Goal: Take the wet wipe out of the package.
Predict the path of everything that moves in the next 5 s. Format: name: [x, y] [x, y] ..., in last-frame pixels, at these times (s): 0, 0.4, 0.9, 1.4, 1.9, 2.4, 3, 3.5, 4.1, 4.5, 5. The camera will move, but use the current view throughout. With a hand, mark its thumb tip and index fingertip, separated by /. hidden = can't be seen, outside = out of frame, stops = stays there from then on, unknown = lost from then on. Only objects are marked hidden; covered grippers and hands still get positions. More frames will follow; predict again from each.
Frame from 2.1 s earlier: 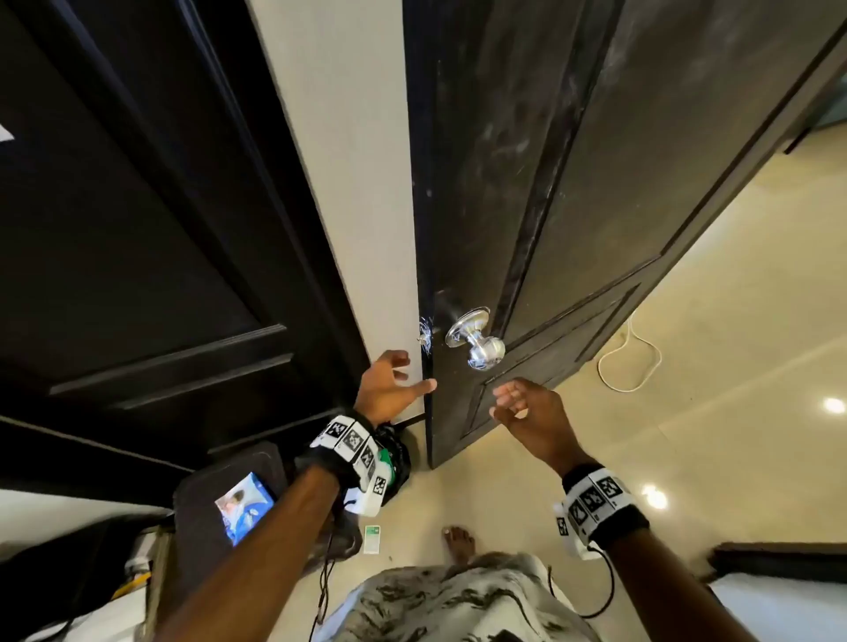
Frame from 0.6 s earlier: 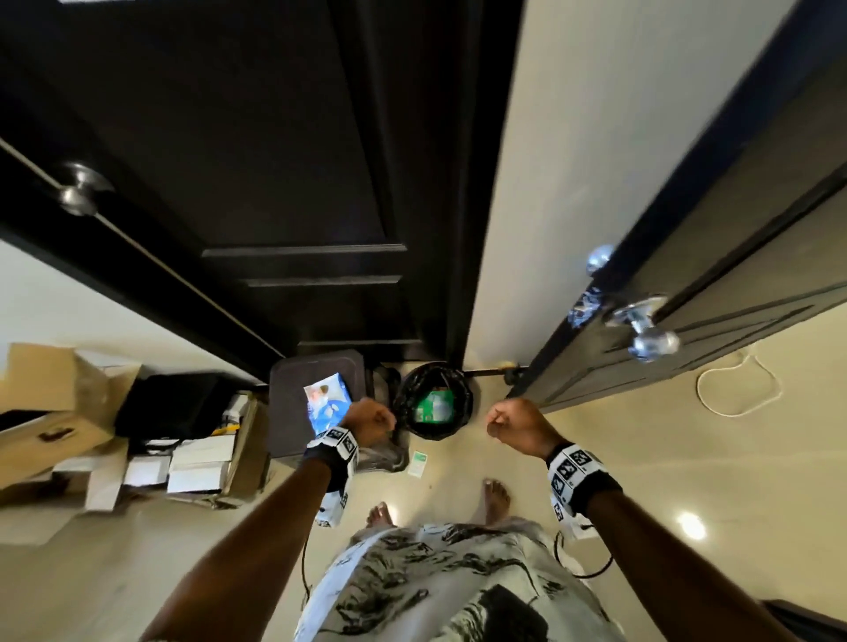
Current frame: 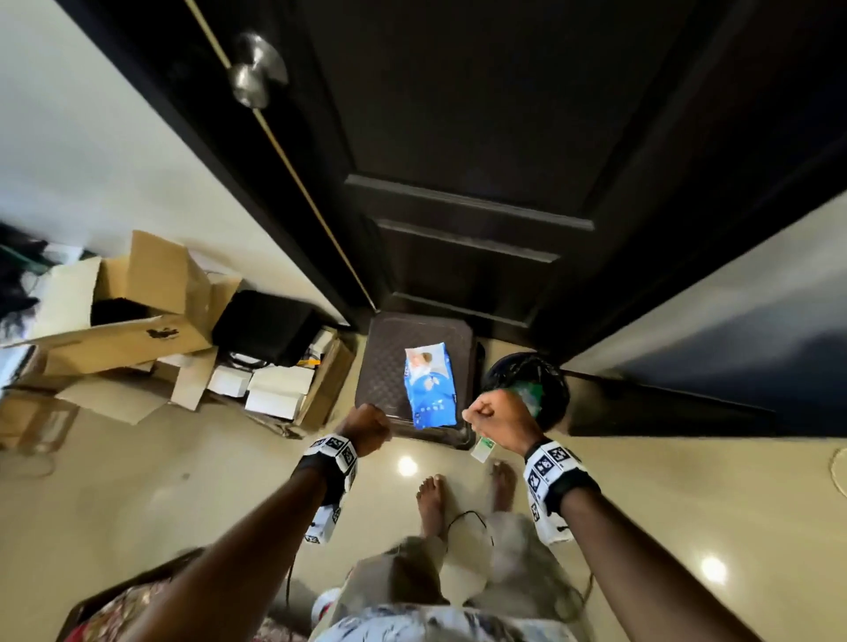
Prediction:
left hand: [382, 437]/[386, 446] [403, 409]/[410, 416] [419, 402]/[408, 395] [414, 399]/[404, 387] [412, 399]/[406, 389] [411, 399]/[406, 391] [411, 398]/[408, 390] [411, 402]/[408, 392] [411, 401]/[408, 391] [414, 403]/[407, 389] [397, 402]/[399, 399]
right hand: [467, 418]/[473, 426] [453, 394]/[450, 397] [433, 389]/[430, 389] [427, 382]/[431, 382] [428, 386]/[433, 382] [429, 385]/[432, 385] [432, 389]/[437, 388] [430, 382]/[435, 387] [432, 379]/[433, 381] [428, 379]/[425, 382] [449, 365]/[447, 367]

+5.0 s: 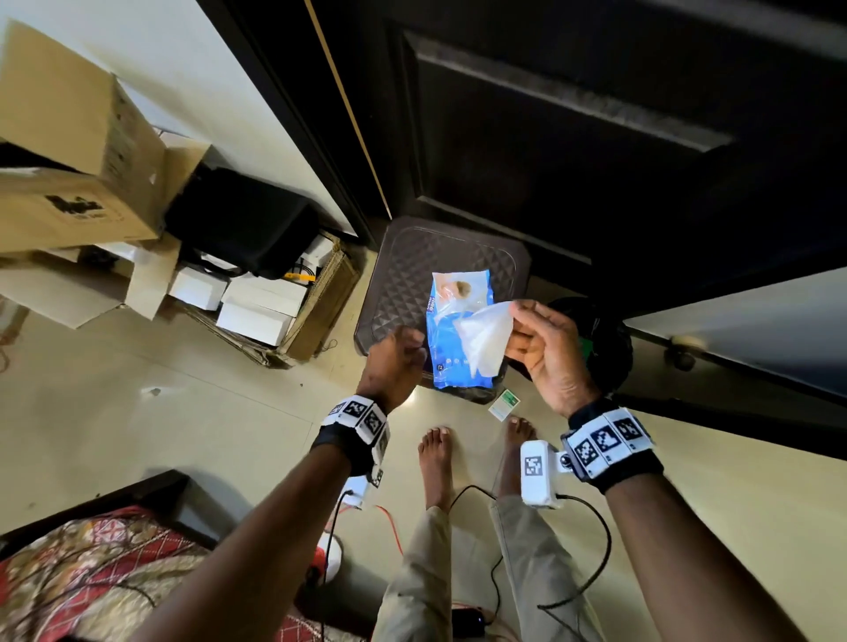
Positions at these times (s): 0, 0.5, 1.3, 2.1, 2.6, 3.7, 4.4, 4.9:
white wet wipe: [484, 336] [540, 360] hidden hidden hidden hidden hidden hidden
left hand: [417, 350]/[420, 346] [492, 393]/[516, 326] unknown
right hand: [511, 308]/[509, 311] [574, 306]/[562, 289] unknown

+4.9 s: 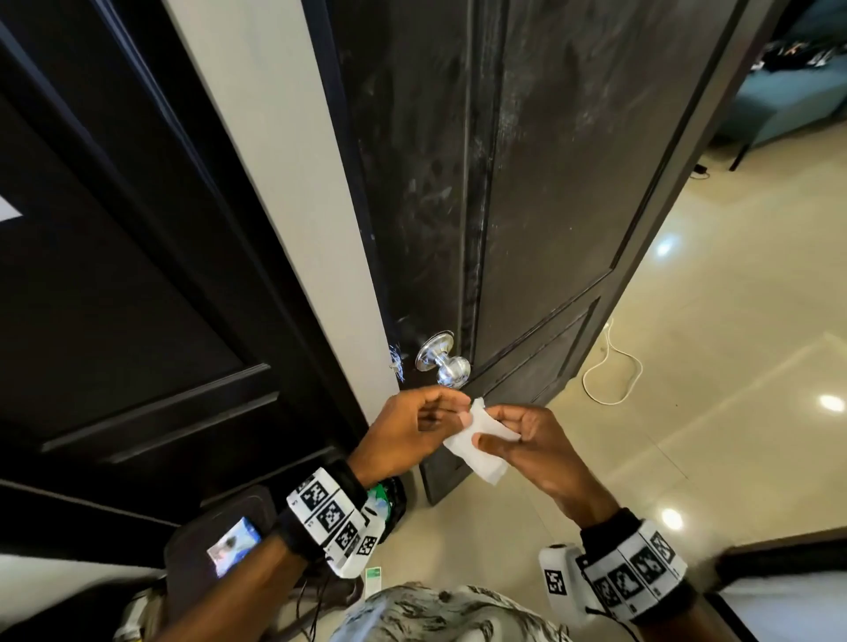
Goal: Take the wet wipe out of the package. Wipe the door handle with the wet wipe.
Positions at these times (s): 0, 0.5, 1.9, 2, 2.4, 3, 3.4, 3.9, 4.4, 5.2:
white wet wipe: [480, 439] [486, 437] [487, 335] [489, 328] [457, 336] [454, 340] [457, 338] [461, 340] [451, 337] [427, 360]
left hand: [467, 418]/[470, 399] [479, 417]/[479, 440] [401, 310]/[373, 289] [401, 311]/[379, 295] stops
right hand: [476, 439]/[469, 419] [489, 432]/[498, 404] [487, 335]/[488, 325] [483, 327]/[487, 322] [452, 333]/[454, 344] [445, 335]/[447, 331] [453, 338]/[457, 326] [460, 339]/[459, 327] [447, 339]/[444, 327] [428, 373]/[421, 355]

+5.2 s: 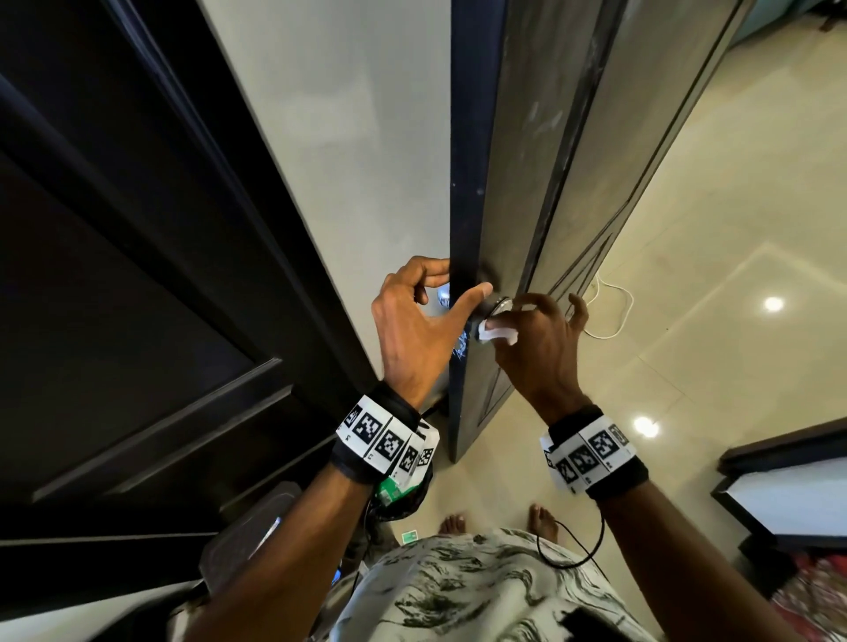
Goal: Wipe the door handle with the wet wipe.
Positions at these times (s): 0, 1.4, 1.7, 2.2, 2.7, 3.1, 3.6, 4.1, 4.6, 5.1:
white wet wipe: [498, 332] [519, 305] [525, 310] [518, 303] [501, 314] [496, 323] [465, 348] [472, 347] [465, 342] [583, 341]
left hand: [482, 284]/[449, 270] [480, 288]/[450, 270] [466, 290]/[438, 258] [467, 298]/[438, 296] [465, 289]/[433, 288] [474, 287]/[432, 274] [453, 291]/[428, 271] [457, 293]/[431, 270] [453, 304]/[432, 268] [466, 337]/[446, 305]
right hand: [500, 346]/[490, 328] [511, 310]/[515, 296] [526, 312]/[519, 299] [518, 306]/[509, 309] [499, 327]/[497, 314] [489, 339]/[501, 322] [467, 347]/[474, 338] [475, 345]/[477, 337] [467, 341]/[464, 331] [590, 343]/[593, 328]

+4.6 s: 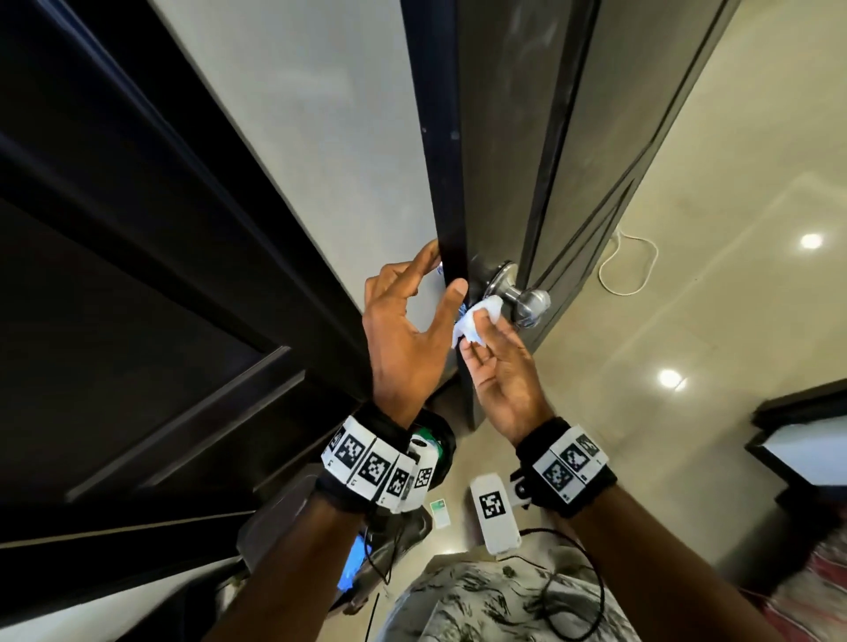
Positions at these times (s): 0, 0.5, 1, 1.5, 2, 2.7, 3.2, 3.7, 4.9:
white wet wipe: [478, 320] [611, 310] [531, 313] [566, 292] [540, 289] [556, 293] [577, 304] [553, 305] [534, 334]
left hand: [460, 282]/[433, 243] [477, 319]/[452, 284] [491, 293]/[449, 253] [487, 284]/[454, 253] [485, 282]/[449, 253] stops
right hand: [479, 319]/[475, 308] [619, 312]/[622, 295] [571, 347]/[535, 326] [578, 321]/[567, 292] [554, 315]/[541, 294] [563, 321]/[553, 301] [574, 309]/[568, 298] [571, 312]/[552, 283] [559, 344]/[538, 322]

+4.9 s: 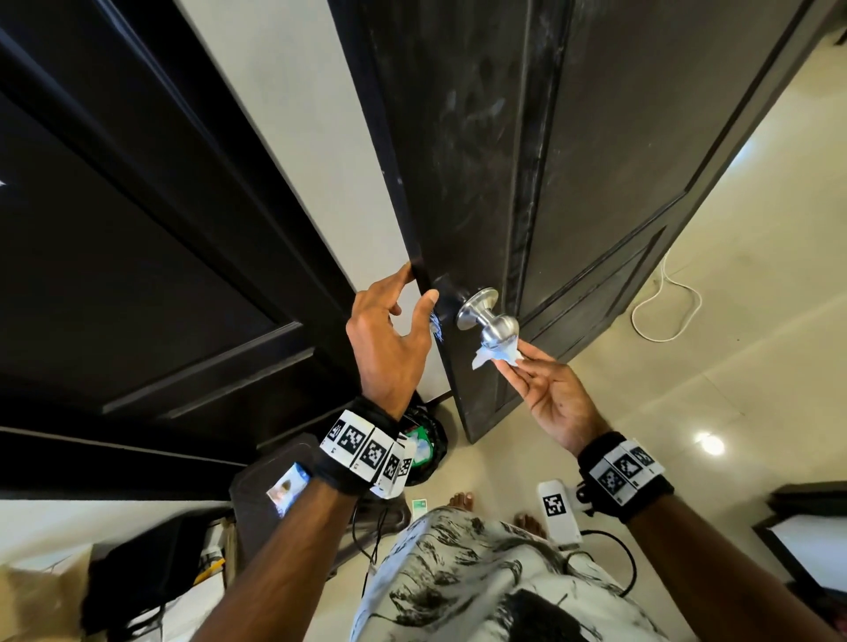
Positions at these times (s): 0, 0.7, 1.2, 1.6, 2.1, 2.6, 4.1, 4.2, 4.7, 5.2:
white wet wipe: [496, 352] [509, 350] [511, 346] [504, 356] [517, 341] [497, 351] [493, 383] [507, 391] [507, 349] [483, 362]
right hand: [517, 365]/[504, 342] [528, 359]/[525, 341] [515, 350]/[526, 333] [507, 358]/[509, 345] [523, 347]/[529, 327] [504, 353]/[512, 340] [508, 395]/[509, 384] [513, 396]/[524, 385] [512, 355]/[512, 338] [491, 370]/[487, 357]

